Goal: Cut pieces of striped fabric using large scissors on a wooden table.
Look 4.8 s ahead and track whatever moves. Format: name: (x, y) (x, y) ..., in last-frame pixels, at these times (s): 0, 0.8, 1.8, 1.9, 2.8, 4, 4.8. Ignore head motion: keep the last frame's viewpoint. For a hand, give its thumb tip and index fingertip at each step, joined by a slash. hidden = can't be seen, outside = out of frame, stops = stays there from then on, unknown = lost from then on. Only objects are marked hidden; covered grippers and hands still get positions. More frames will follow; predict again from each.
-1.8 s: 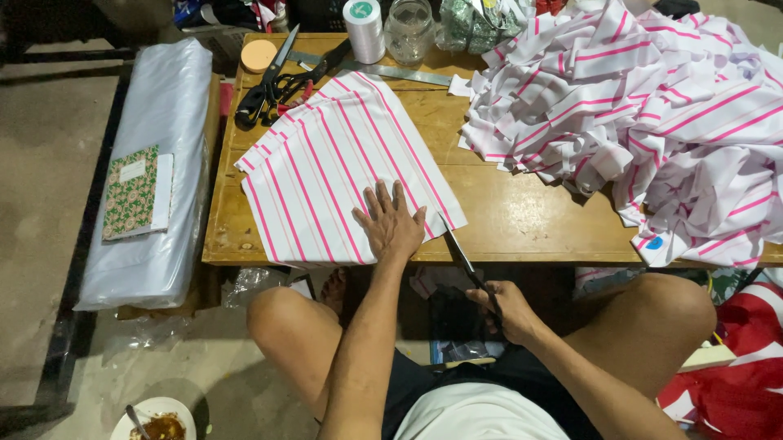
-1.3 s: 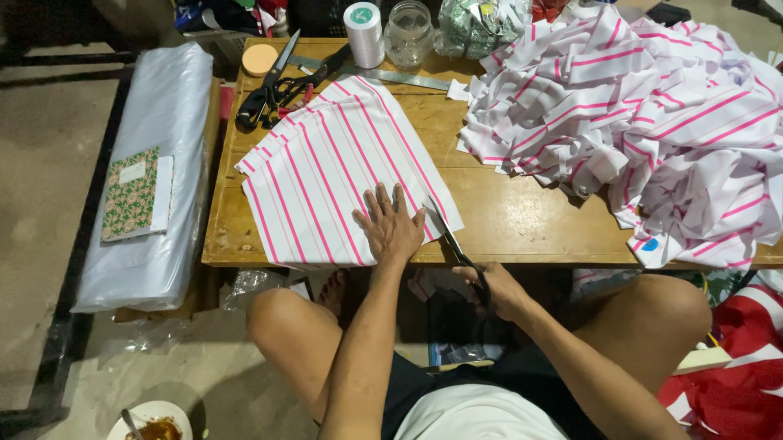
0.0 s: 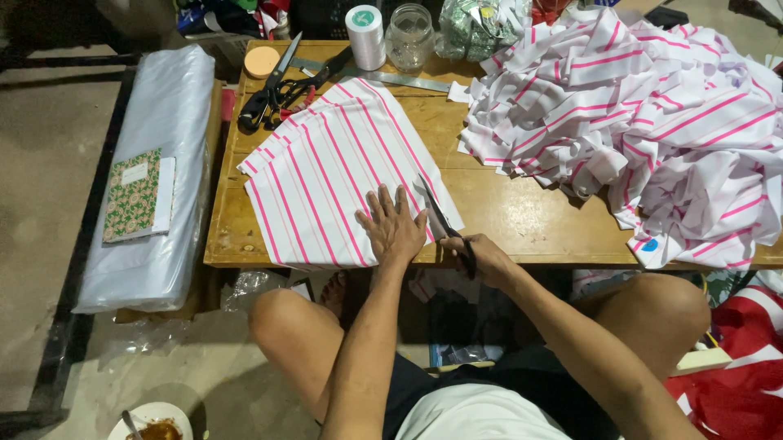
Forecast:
large black scissors: (447, 227) (441, 221) (430, 193) (429, 191) (425, 181) (417, 162) (426, 197)
left hand: (427, 209)/(400, 189) (431, 215)/(402, 189) (416, 225)/(402, 190) (417, 226)/(402, 190) (424, 228)/(403, 191) (426, 226)/(405, 201) (437, 263)/(415, 232)
right hand: (441, 239)/(452, 254) (438, 237)/(447, 248) (426, 194)/(438, 209) (420, 198)/(431, 212) (416, 192)/(427, 202) (410, 173)/(422, 184) (419, 208)/(430, 216)

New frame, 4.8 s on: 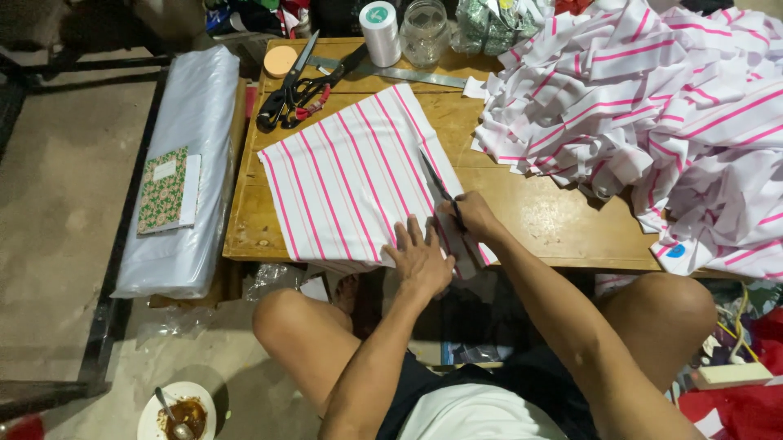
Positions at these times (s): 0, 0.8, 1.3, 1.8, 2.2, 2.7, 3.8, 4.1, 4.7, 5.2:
large black scissors: (444, 193) (462, 227) (457, 231) (453, 222) (450, 219) (446, 214) (438, 195) (432, 188) (428, 177) (428, 175)
pink-striped white fabric sheet: (365, 183) (367, 204) (356, 210) (352, 211) (351, 210) (348, 212) (352, 211) (351, 212) (353, 205) (353, 202)
left hand: (451, 259)/(431, 228) (410, 234)/(400, 187) (412, 239)/(399, 193) (412, 241)/(398, 197) stops
right hand: (437, 204)/(448, 212) (461, 244)/(471, 255) (449, 245)/(466, 261) (443, 236)/(459, 250) (441, 232)/(455, 246) (437, 225)/(452, 239) (432, 209)/(443, 222) (421, 197)/(436, 212) (418, 189)/(432, 203) (418, 187)/(431, 199)

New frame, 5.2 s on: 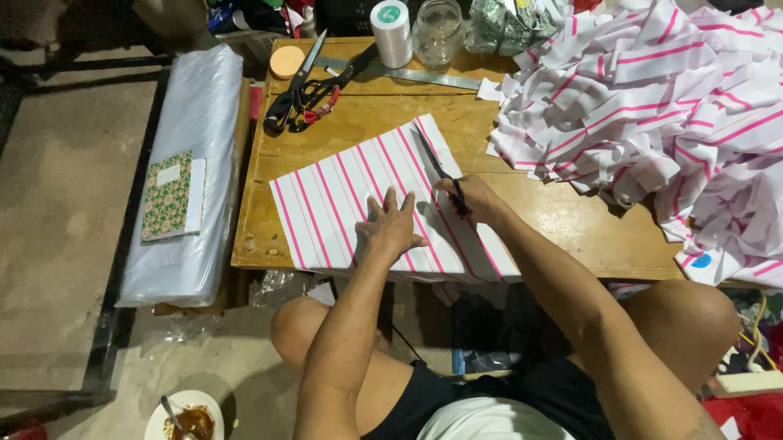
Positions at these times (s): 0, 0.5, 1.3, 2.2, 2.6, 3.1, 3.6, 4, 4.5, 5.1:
large black scissors: (443, 172) (439, 168) (439, 166) (521, 196) (533, 196) (546, 185) (632, 159) (631, 168) (526, 231) (518, 320)
narrow striped fabric strip: hidden hidden hidden (477, 215) (477, 215) (477, 223) (595, 99) hidden hidden hidden
left hand: (423, 245)/(411, 197) (422, 246)/(410, 197) (423, 246)/(412, 197) (395, 201)/(387, 153) (391, 172)/(387, 146) (477, 219)/(472, 217) (583, 97)/(577, 89) (533, 186)/(536, 156) (424, 259)/(398, 204) (439, 262)/(410, 202)
right hand: (433, 185)/(446, 197) (431, 182)/(444, 192) (431, 176)/(443, 187) (520, 219)/(534, 233) (528, 221)/(542, 237) (539, 212)/(552, 226) (603, 180)/(601, 202) (605, 190)/(605, 211) (517, 248)/(529, 266) (514, 338)/(536, 353)

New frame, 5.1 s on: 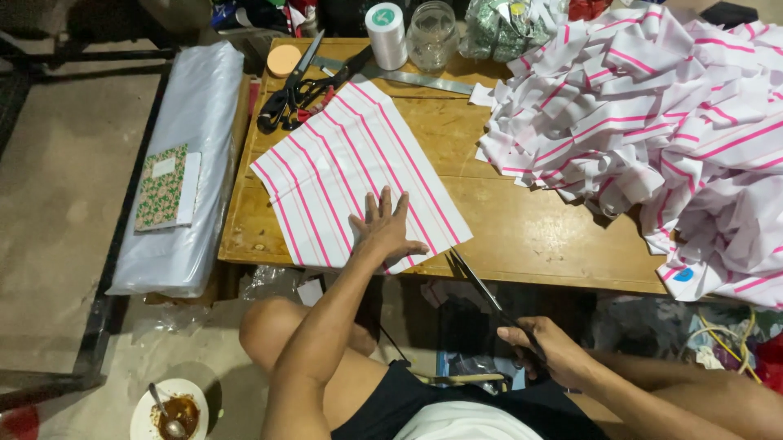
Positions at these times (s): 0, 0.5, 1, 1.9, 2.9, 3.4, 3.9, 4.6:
large black scissors: (502, 312) (491, 301) (484, 288) (481, 284) (469, 275) (461, 268) (453, 254) (445, 241)
pink-striped white fabric sheet: (355, 181) (350, 174) (349, 176) (345, 181) (326, 194) (323, 199) stops
right hand: (496, 329)/(517, 345) (487, 319)/(500, 332) (474, 306)/(493, 319) (474, 308)/(492, 323) (465, 300)/(479, 309) (456, 288)/(469, 297) (442, 269)/(458, 283) (437, 256)/(448, 268)

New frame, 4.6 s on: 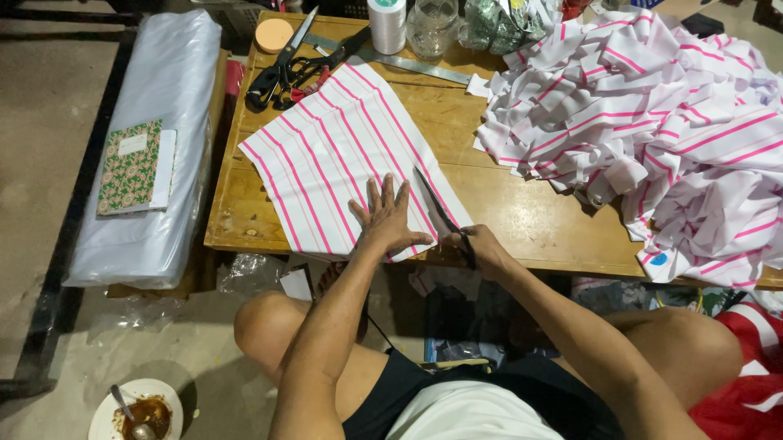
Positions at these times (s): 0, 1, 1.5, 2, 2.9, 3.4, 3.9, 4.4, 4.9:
large black scissors: (448, 221) (431, 190) (426, 182) (421, 173) (432, 186) (457, 216) (450, 208) (443, 199) (438, 196)
pink-striped white fabric sheet: (350, 166) (342, 165) (343, 165) (344, 167) (352, 176) (370, 186) stops
left hand: (435, 243)/(405, 184) (423, 244)/(406, 184) (429, 247)/(406, 185) (431, 244)/(406, 185) (443, 271)/(426, 225) (417, 221)/(385, 172) stops
right hand: (441, 236)/(450, 248) (428, 205)/(438, 218) (421, 196)/(434, 212) (415, 186)/(426, 200) (435, 204)/(444, 213) (456, 232)/(468, 245) (443, 221)/(458, 237) (435, 213)/(447, 228) (434, 211)/(443, 224)

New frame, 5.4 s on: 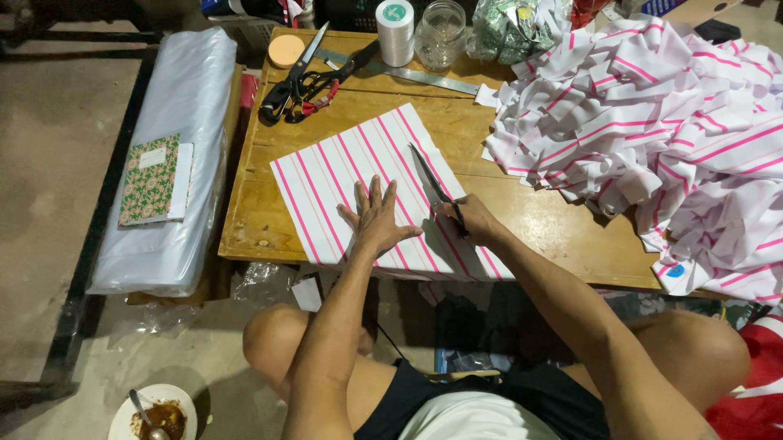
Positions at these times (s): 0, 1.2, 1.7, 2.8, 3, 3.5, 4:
large black scissors: (442, 193) (428, 168) (423, 159) (417, 147) stops
right hand: (435, 208)/(446, 221) (423, 183)/(435, 194) (420, 174)/(429, 183) (412, 157)/(425, 170) stops

